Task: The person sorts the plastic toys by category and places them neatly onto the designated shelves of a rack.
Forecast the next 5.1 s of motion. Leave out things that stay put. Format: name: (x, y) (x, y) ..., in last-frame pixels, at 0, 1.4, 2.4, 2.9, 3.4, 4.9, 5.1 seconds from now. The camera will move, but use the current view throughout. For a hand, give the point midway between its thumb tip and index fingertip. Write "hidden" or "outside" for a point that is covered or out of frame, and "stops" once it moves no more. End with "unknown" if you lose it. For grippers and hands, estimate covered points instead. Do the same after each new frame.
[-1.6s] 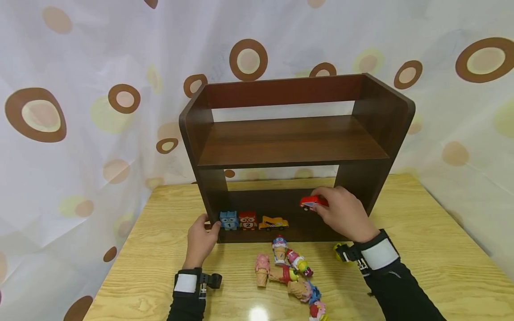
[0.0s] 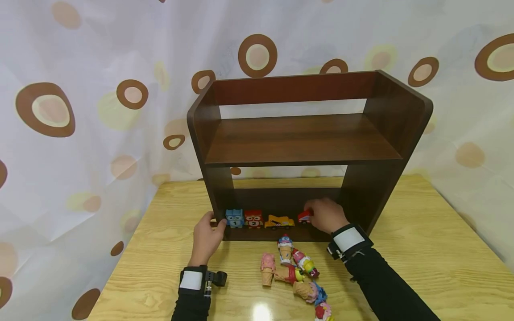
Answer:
right hand: (311, 212) (316, 205) (338, 213) (352, 229) (355, 239) (355, 251) (353, 252)

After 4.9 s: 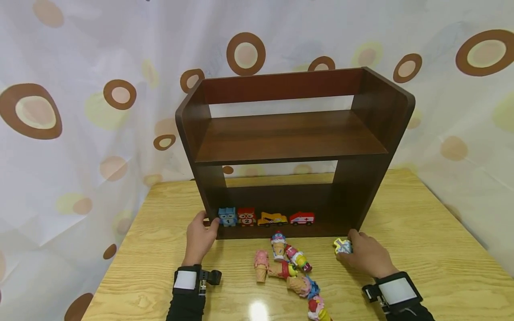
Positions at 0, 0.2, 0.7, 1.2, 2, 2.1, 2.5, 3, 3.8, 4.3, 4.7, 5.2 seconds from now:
yellow and blue toy car: (343, 247) (342, 248) (340, 242) (336, 216) (329, 198) (329, 199) (327, 207) (326, 212) (327, 216) stops
right hand: (346, 245) (345, 246) (342, 238) (339, 215) (332, 196) (331, 195) (329, 202) (330, 206) (331, 210) (331, 209) (332, 208) (309, 212)

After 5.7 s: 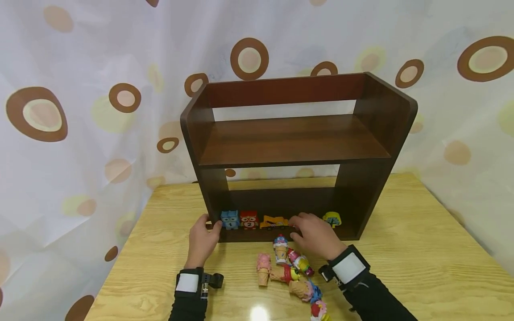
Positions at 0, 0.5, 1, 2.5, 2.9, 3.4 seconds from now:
blue and white ice cream toy with cherry: (280, 249) (280, 249) (277, 250) (266, 233) (251, 206) (243, 146)
right hand: (295, 227) (279, 236) (280, 238) (266, 233) (253, 209) (244, 151)

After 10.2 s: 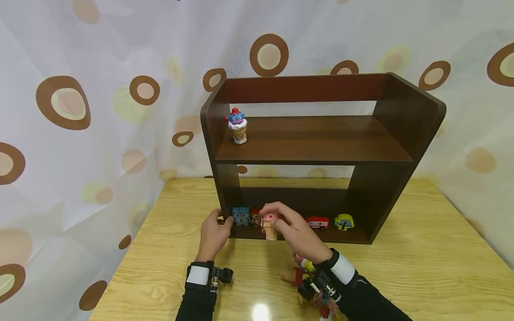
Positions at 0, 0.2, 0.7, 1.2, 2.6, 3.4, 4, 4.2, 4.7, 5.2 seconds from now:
pink ice cream cone toy: (270, 226) (277, 220) (277, 199) (273, 154) (264, 127) stops
right hand: (272, 213) (275, 209) (275, 195) (276, 150) (269, 122) (270, 124) (278, 116) (286, 114) (293, 158) (289, 198)

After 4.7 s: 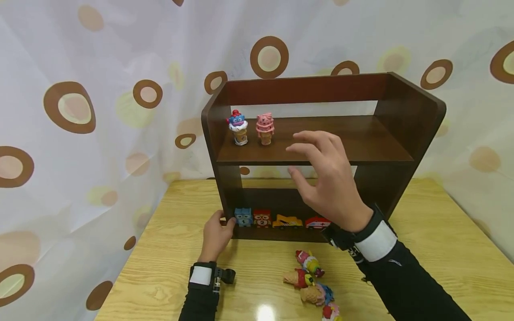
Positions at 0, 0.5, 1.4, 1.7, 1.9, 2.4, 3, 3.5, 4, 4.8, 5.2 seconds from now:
red and yellow ice cream cone toy: (299, 278) (299, 278) (299, 278) (296, 279) (295, 276) (295, 272) (298, 262) (310, 231) (316, 221) (324, 168) (316, 128)
right hand: (293, 159) (290, 199) (305, 273) (306, 287) (305, 285) (302, 281) (299, 260) (307, 231) (313, 225) (320, 161) (311, 126)

